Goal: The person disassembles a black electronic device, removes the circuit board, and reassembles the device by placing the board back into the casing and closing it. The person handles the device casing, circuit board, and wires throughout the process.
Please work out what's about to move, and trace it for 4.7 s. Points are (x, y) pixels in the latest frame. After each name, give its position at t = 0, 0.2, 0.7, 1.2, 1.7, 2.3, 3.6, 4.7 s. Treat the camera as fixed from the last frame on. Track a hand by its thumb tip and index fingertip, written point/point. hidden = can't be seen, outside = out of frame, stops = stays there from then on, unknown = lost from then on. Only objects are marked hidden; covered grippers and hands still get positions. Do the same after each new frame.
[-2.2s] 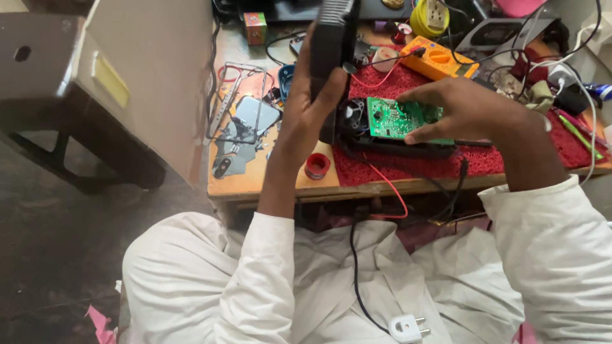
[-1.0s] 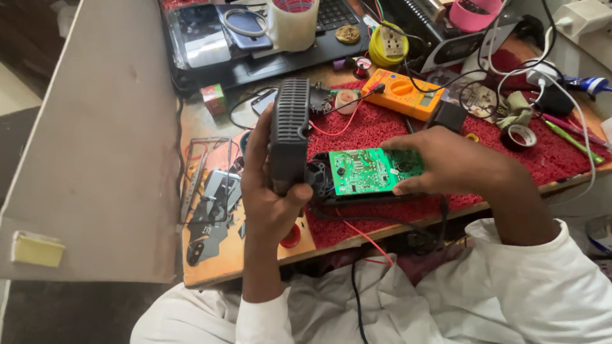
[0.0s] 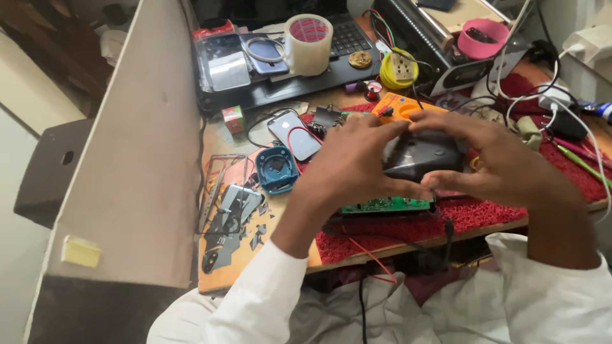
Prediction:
black vented casing cover: (406, 156) (405, 159) (369, 154) (364, 153) (336, 136) (332, 143) stops
left hand: (427, 202)/(409, 118) (425, 194)/(404, 132) (322, 195)/(306, 158) (338, 195)/(314, 135) (329, 176)/(323, 128) (327, 186)/(319, 135) (327, 188)/(319, 136) (331, 191)/(321, 141)
right hand: (426, 185)/(414, 129) (425, 173)/(411, 143) (418, 145)/(399, 143) (401, 135)/(392, 125) (350, 114)/(360, 80) (343, 156)/(348, 152) (335, 176)/(339, 168) (348, 204)/(323, 188)

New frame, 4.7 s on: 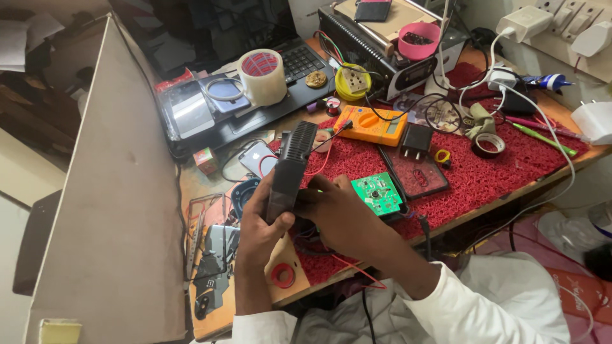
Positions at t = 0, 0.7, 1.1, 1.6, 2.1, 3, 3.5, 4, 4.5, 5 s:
black vented casing cover: (291, 171) (291, 170) (292, 170) (293, 171) (290, 170) (290, 170) (293, 171) (293, 170) (309, 173) (338, 191)
left hand: (294, 216)/(282, 168) (293, 217)/(282, 169) (290, 219)/(282, 171) (293, 219)/(282, 172) (290, 218)/(281, 170) (291, 217)/(284, 170) (293, 219)/(282, 170) (293, 216)/(283, 169) (309, 221)/(293, 163) (352, 222)/(316, 149)
right hand: (320, 221)/(293, 212) (325, 214)/(291, 204) (330, 195)/(314, 184) (301, 207)/(300, 194) (315, 194)/(308, 192) (304, 205)/(298, 201) (316, 227)/(293, 210) (323, 221)/(294, 205) (379, 172)/(363, 149) (358, 225)/(325, 162)

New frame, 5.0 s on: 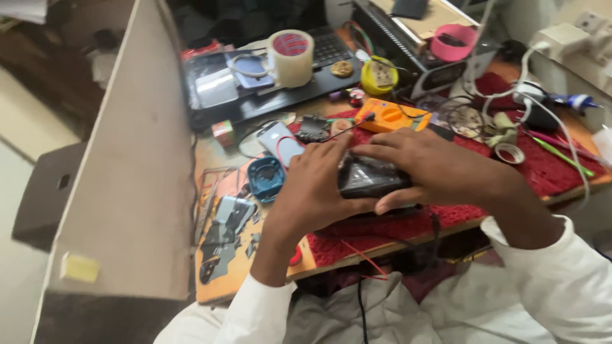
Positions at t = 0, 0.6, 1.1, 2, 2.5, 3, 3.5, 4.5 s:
black vented casing cover: (363, 177) (354, 170) (355, 168) (350, 177) (357, 173) (357, 170) (350, 172) (353, 168)
black power cord: (378, 239) (369, 238) (366, 247) (363, 253) (308, 285) (273, 289) (266, 291) (259, 302)
left hand: (374, 209)/(347, 132) (319, 227)/(297, 211) (320, 225)/(303, 221) (337, 244)/(337, 254) (292, 227)/(291, 226) (298, 222)/(298, 213) (299, 222)/(296, 215) (306, 218)/(306, 207)
right hand: (380, 213)/(354, 146) (381, 200)/(360, 150) (381, 194)/(363, 149) (371, 202)/(353, 155) (374, 197)/(359, 152) (372, 189)/(356, 150) (369, 193)/(351, 153) (372, 186)/(354, 149)

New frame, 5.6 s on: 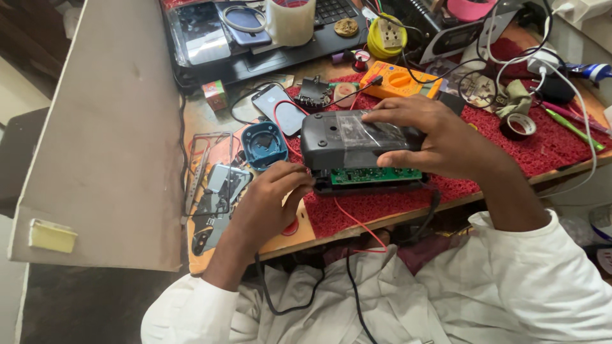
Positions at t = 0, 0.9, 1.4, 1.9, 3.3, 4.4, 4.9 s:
black vented casing cover: (361, 140) (363, 153) (371, 117) (362, 107) (371, 114) (386, 152) (380, 154)
black power cord: (258, 263) (259, 272) (267, 241) stops
left hand: (308, 189)/(309, 180) (303, 194)/(307, 185) (371, 129)/(364, 105) (344, 90)/(333, 99) (357, 107)/(348, 108) (381, 183)/(379, 117) (324, 191)/(323, 124)
right hand: (381, 169)/(366, 120) (377, 181)/(370, 117) (375, 105)/(373, 102) (447, 31)/(419, 67) (389, 159)/(381, 150) (415, 189)/(404, 133) (415, 192)/(399, 141)

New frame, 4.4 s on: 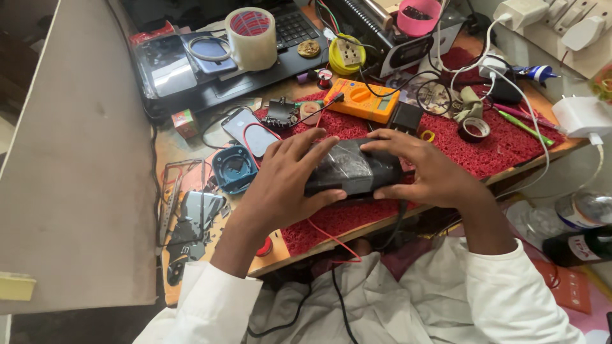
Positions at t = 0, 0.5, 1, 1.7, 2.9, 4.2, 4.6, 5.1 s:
black vented casing cover: (344, 167) (338, 170) (330, 172) (317, 180) (314, 177) (324, 172) (326, 174) (325, 178)
black power cord: (263, 333) (263, 333) (263, 333) (218, 285) (226, 283) (233, 284) (238, 277) (238, 276)
left hand: (341, 197)/(332, 135) (287, 210)/(282, 145) (285, 205)/(278, 148) (274, 207)/(271, 196) (283, 207)/(287, 196) (285, 203)/(287, 195) (287, 206)/(285, 193) (286, 209)/(285, 201)
right hand: (376, 200)/(361, 147) (376, 202)/(355, 156) (374, 203)/(351, 158) (335, 212)/(301, 165) (343, 204)/(312, 164) (346, 200)/(320, 161) (345, 201)/(316, 160) (346, 208)/(316, 171)

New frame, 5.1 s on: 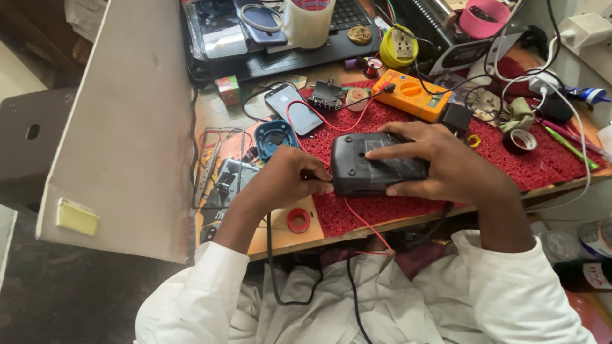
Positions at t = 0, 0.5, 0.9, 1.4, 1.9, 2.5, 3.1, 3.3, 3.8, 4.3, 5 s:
black vented casing cover: (385, 163) (385, 166) (390, 166) (394, 141) (388, 114) (393, 117) (378, 111) stops
green circuit board: hidden hidden hidden (398, 166) (398, 166) (398, 166) (392, 160) (393, 161) (396, 148) (406, 145) (374, 146)
black casing base: (385, 181) (385, 181) (385, 181) (385, 181) (385, 181) (385, 181) (385, 181) (385, 181) (381, 168) (379, 174) (374, 170)
black power cord: (270, 250) (271, 251) (272, 253) (268, 250) (270, 227) stops
left hand: (328, 191)/(327, 183) (330, 190)/(326, 178) (331, 190)/(327, 178) (327, 185)/(326, 171) (382, 174)/(379, 151) (317, 235)/(310, 212) (341, 267)/(336, 248) (344, 263)/(337, 244) (374, 232)/(365, 193) (338, 241)/(322, 219) (360, 205)/(359, 179)
right hand: (393, 198)/(369, 157) (396, 199)/(371, 165) (400, 202)/(372, 160) (402, 154)/(377, 124) (393, 99)/(376, 90) (399, 141)/(390, 111) (401, 189)/(370, 133) (400, 189)/(371, 134) (406, 174)/(379, 120) (405, 183)/(391, 113) (377, 183)/(381, 117)

